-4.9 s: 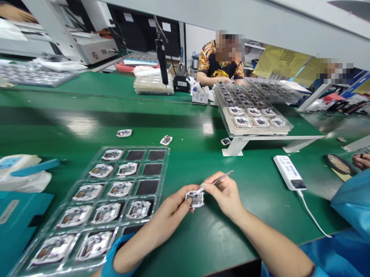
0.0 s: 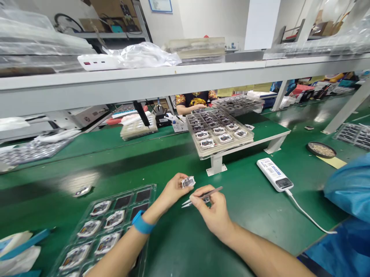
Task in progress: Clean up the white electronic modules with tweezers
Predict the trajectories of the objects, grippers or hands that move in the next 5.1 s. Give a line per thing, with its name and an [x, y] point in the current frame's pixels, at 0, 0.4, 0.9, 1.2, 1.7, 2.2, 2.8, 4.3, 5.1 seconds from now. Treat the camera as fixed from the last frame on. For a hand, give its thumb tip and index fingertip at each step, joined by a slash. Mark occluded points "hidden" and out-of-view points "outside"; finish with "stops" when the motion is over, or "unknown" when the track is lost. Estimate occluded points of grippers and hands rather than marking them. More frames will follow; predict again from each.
metal tweezers: [202, 197] [195, 206] [193, 209] [190, 215] [193, 203] [192, 206] [192, 205] [194, 209] [193, 205]
white electronic module: [188, 182] [173, 229] [155, 231] [152, 233] [149, 229] [147, 229] [150, 225] [152, 226] [156, 227]
left hand: [195, 185]/[189, 180] [189, 234]/[189, 219] [182, 233]/[185, 219] [184, 234]/[185, 218] [174, 218]/[181, 215] [174, 218]/[181, 215] [179, 222]/[181, 214] [176, 217]/[181, 214] [174, 217]/[183, 216]
right hand: [192, 197]/[192, 198] [184, 209]/[186, 210] [181, 216]/[181, 216] [177, 221]/[178, 221] [181, 207]/[186, 209] [181, 211]/[184, 211] [182, 207]/[187, 207] [182, 213]/[182, 215] [180, 211]/[184, 213]

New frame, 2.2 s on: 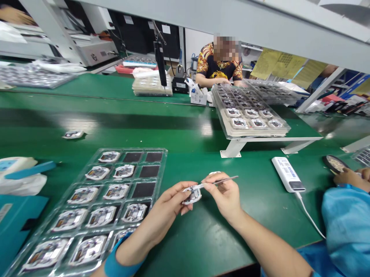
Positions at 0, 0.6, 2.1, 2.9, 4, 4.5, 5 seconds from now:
left hand: [195, 189]/[198, 187] [199, 193]/[198, 185] [195, 187]/[196, 186] [193, 187]/[198, 188] [196, 195]/[200, 187] [196, 195]/[201, 187] [194, 198]/[201, 191]

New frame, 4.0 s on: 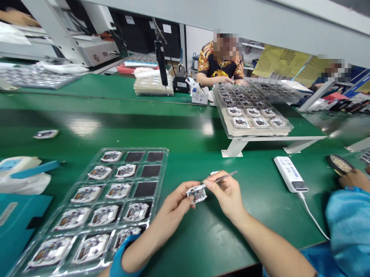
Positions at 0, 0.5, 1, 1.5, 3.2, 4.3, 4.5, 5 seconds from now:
metal tweezers: [217, 180] [218, 181] [217, 183] [216, 184] [238, 172] [224, 177] [220, 179] [220, 178]
white electronic module: [215, 174] [215, 174] [215, 174] [215, 174] [215, 180] [192, 191] stops
white electronic module: [197, 194] [196, 194] [195, 198] [195, 199] [145, 189] stops
left hand: [197, 195]/[201, 187] [197, 194]/[202, 187] [195, 198]/[202, 190] [195, 198]/[203, 192] [215, 187]/[213, 179] [195, 187]/[196, 181] [196, 189]/[198, 183] [198, 189]/[197, 185]
right hand: [205, 181]/[208, 183] [205, 182]/[208, 184] [204, 186]/[207, 188] [203, 187]/[206, 188] [228, 169]/[228, 170] [214, 177]/[217, 178] [209, 180]/[211, 181] [209, 177]/[211, 179]

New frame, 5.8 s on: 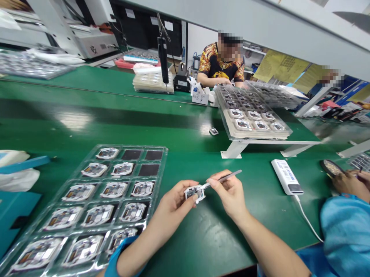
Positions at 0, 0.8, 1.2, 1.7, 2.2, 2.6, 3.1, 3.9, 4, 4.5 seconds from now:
left hand: [200, 195]/[199, 186] [201, 194]/[199, 185] [199, 189]/[199, 185] [196, 186]/[197, 185] [197, 186]/[200, 188] [197, 190]/[199, 186] [197, 193]/[200, 187] stops

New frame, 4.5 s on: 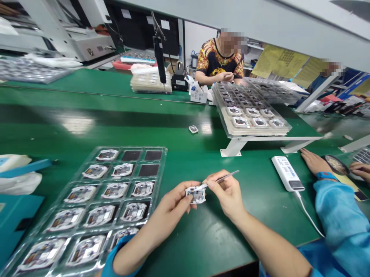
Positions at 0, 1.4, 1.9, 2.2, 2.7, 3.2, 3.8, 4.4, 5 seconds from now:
metal tweezers: [218, 180] [224, 178] [218, 182] [220, 194] [220, 195] [218, 192] [218, 187] [219, 191] [219, 193]
left hand: [196, 194]/[201, 186] [194, 187]/[198, 188] [195, 184]/[197, 191] [195, 184]/[195, 190] [195, 186]/[195, 193] [195, 188]/[196, 194] [198, 186]/[195, 194] [196, 184]/[196, 190] [198, 187]/[197, 188]
right hand: [207, 181]/[210, 182] [213, 177]/[216, 179] [207, 183]/[209, 184] [205, 195]/[206, 196] [204, 195]/[205, 197] [203, 192]/[202, 195] [206, 188]/[207, 188] [204, 190]/[205, 192] [205, 191]/[204, 194]

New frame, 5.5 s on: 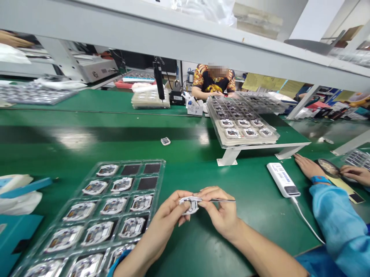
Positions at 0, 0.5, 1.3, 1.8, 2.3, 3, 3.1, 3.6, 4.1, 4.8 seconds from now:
metal tweezers: [215, 201] [216, 199] [200, 200] [208, 190] [217, 181] [216, 191] [216, 196] [214, 190] [213, 198] [215, 188]
white electronic module: [190, 205] [188, 194] [154, 162] [139, 148] stops
white electronic module: [165, 142] [165, 142] [158, 140] [187, 153] [198, 203] [189, 208] [186, 208] [187, 208] [184, 209] [183, 209]
left hand: [194, 201]/[194, 199] [192, 197]/[187, 190] [162, 141]/[156, 139] [188, 156]/[183, 146] [195, 201]/[194, 190] [194, 203]/[195, 196] [194, 202]/[195, 196] [194, 204]/[196, 196] [195, 204]/[198, 197] [188, 202]/[195, 197]
right hand: [202, 200]/[201, 201] [205, 198]/[205, 198] [193, 205]/[194, 205] [192, 204]/[193, 201] [205, 183]/[207, 185] [204, 193]/[206, 192] [202, 199]/[204, 200] [202, 193]/[203, 193] [200, 198]/[201, 200] [201, 192]/[204, 192]

